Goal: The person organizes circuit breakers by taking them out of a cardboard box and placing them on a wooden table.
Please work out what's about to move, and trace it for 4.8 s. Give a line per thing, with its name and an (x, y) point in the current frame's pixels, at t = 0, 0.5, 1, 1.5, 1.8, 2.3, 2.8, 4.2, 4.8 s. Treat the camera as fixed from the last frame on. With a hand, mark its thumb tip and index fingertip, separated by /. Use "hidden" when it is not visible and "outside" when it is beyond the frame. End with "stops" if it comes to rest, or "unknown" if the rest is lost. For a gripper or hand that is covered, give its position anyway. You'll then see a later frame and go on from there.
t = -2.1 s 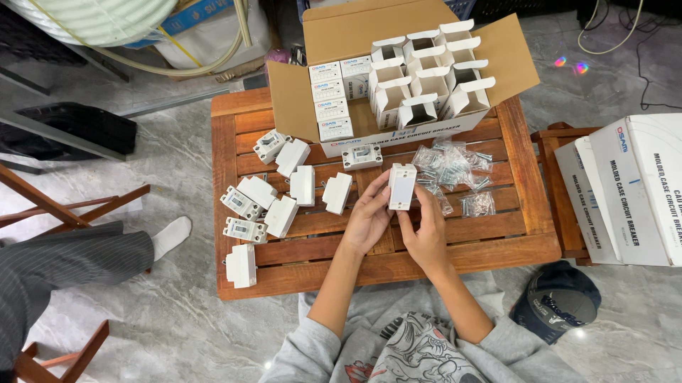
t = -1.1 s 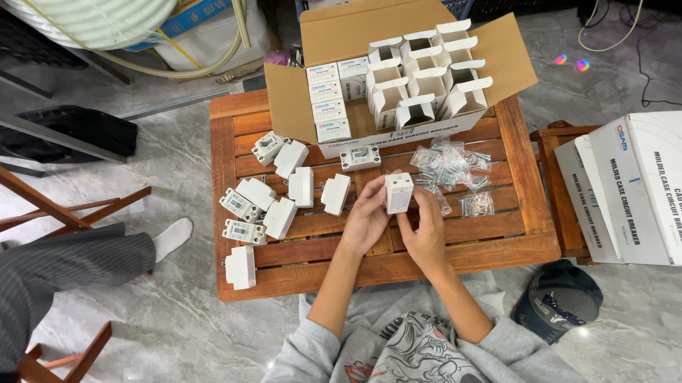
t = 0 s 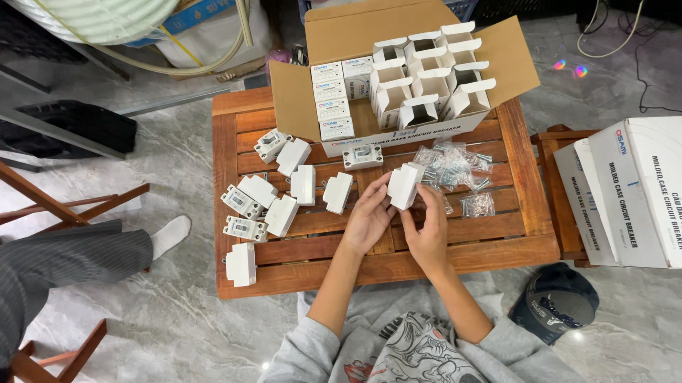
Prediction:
white circuit breaker: (405, 186) (403, 185) (402, 187) (403, 192) (407, 204) (411, 214) (412, 212) (403, 192) (410, 201)
left hand: (384, 189)/(392, 175) (386, 190)/(390, 171) (385, 190)/(390, 171) (388, 194)/(393, 175) (394, 196)/(400, 182) (398, 201)/(402, 181) (397, 198)/(403, 180) (383, 190)/(396, 182) (387, 191)/(395, 191)
right hand: (405, 207)/(419, 185) (404, 206)/(416, 185) (402, 207)/(416, 187) (407, 207)/(421, 188) (408, 208)/(416, 186) (406, 216)/(414, 192) (401, 214)/(412, 195) (402, 221)/(419, 189) (405, 212)/(423, 194)

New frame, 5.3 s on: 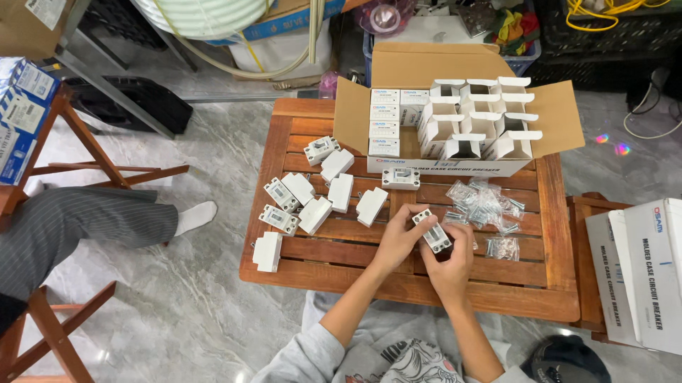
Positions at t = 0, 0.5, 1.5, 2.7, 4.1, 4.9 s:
white circuit breaker: (432, 231) (443, 226) (440, 225) (429, 224) (413, 238) (409, 238)
small white product box: (448, 91) (448, 92) (457, 63) (411, 232) (418, 238) (416, 238)
left hand: (433, 220)/(428, 208) (452, 108)/(445, 97) (450, 53)/(454, 56) (434, 260)/(419, 217) (432, 258)/(405, 214) (433, 255)/(395, 209)
right hand: (420, 236)/(442, 223) (431, 232)/(452, 221) (432, 233)/(446, 223) (413, 242)/(445, 216) (429, 244)/(432, 237) (504, 242)/(502, 241)

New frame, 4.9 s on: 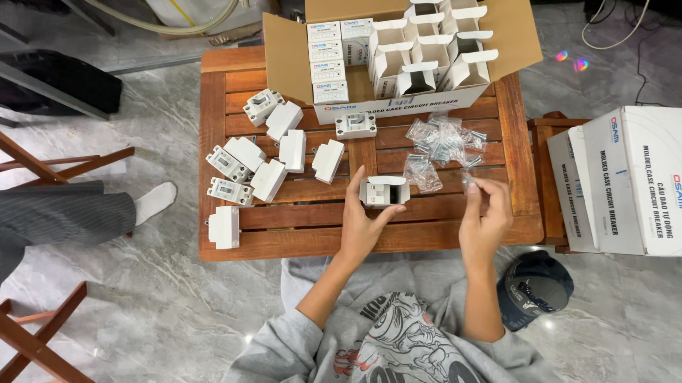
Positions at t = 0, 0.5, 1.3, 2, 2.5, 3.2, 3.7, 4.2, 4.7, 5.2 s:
small white product box: (385, 193) (383, 193) (386, 193) (385, 192) (382, 192) (380, 182) (384, 92) (388, 8) (397, 12) (387, 27)
left hand: (403, 208)/(359, 166) (392, 206)/(360, 169) (386, 202)/(380, 196) (379, 204)/(382, 194) (378, 204)/(383, 193) (380, 189)/(380, 161) unknown
right hand: (474, 184)/(472, 183) (396, 190)/(397, 191) (398, 199)/(410, 181) (392, 195)/(392, 190) (391, 194)/(390, 189) (407, 202)/(416, 178) (414, 199)/(418, 181) (418, 195)/(417, 180) (418, 195)/(415, 185) (416, 193)/(411, 186)

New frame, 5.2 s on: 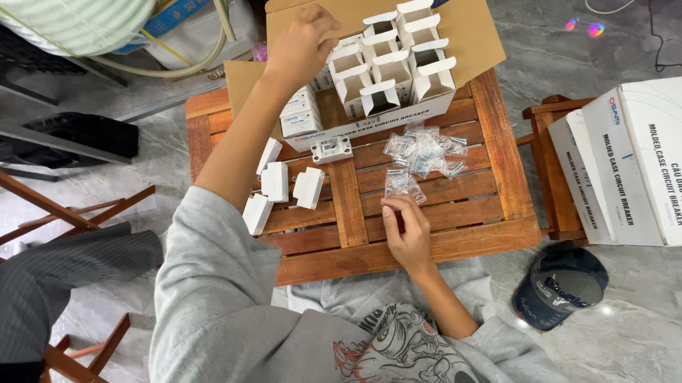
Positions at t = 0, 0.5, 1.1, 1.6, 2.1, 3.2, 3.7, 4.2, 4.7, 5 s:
white circuit breaker: (309, 187) (309, 187) (317, 206) (340, 211) (348, 184) (347, 179) (348, 178) (358, 184) stops
left hand: (332, 41)/(337, 29) (326, 172)/(316, 154) (320, 222)/(302, 199) (337, 223)/(328, 208) (335, 190)/(330, 167) (331, 171)/(346, 162) (335, 171)/(348, 159) (342, 178)/(349, 177) stops
right hand: (386, 209)/(382, 202) (372, 210)/(369, 208) (365, 215)/(361, 211) (348, 215)/(352, 184) (348, 208)/(369, 181) (333, 206)/(358, 173) (334, 204)/(359, 171) (337, 207)/(362, 170) (347, 205)/(364, 170) (346, 202)/(360, 172)

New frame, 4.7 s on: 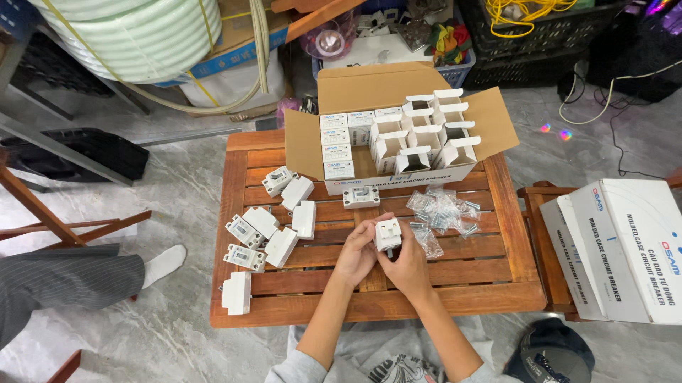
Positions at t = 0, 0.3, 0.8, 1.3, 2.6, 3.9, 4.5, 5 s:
white circuit breaker: (388, 235) (385, 235) (383, 231) (375, 224) (384, 227) (382, 236) (376, 228) (377, 230)
left hand: (373, 223)/(380, 227) (372, 223)/(378, 226) (369, 224)/(377, 221) (367, 220)/(374, 203) (372, 219)/(378, 222) (372, 222)/(387, 213) (363, 215)/(376, 204) (366, 216)/(381, 206)
right hand: (374, 250)/(396, 220) (374, 247)/(393, 220) (371, 246)/(390, 218) (366, 246)/(385, 219) (381, 243)/(397, 222) (387, 242)/(388, 226) (371, 247)/(378, 216) (373, 248)/(376, 227)

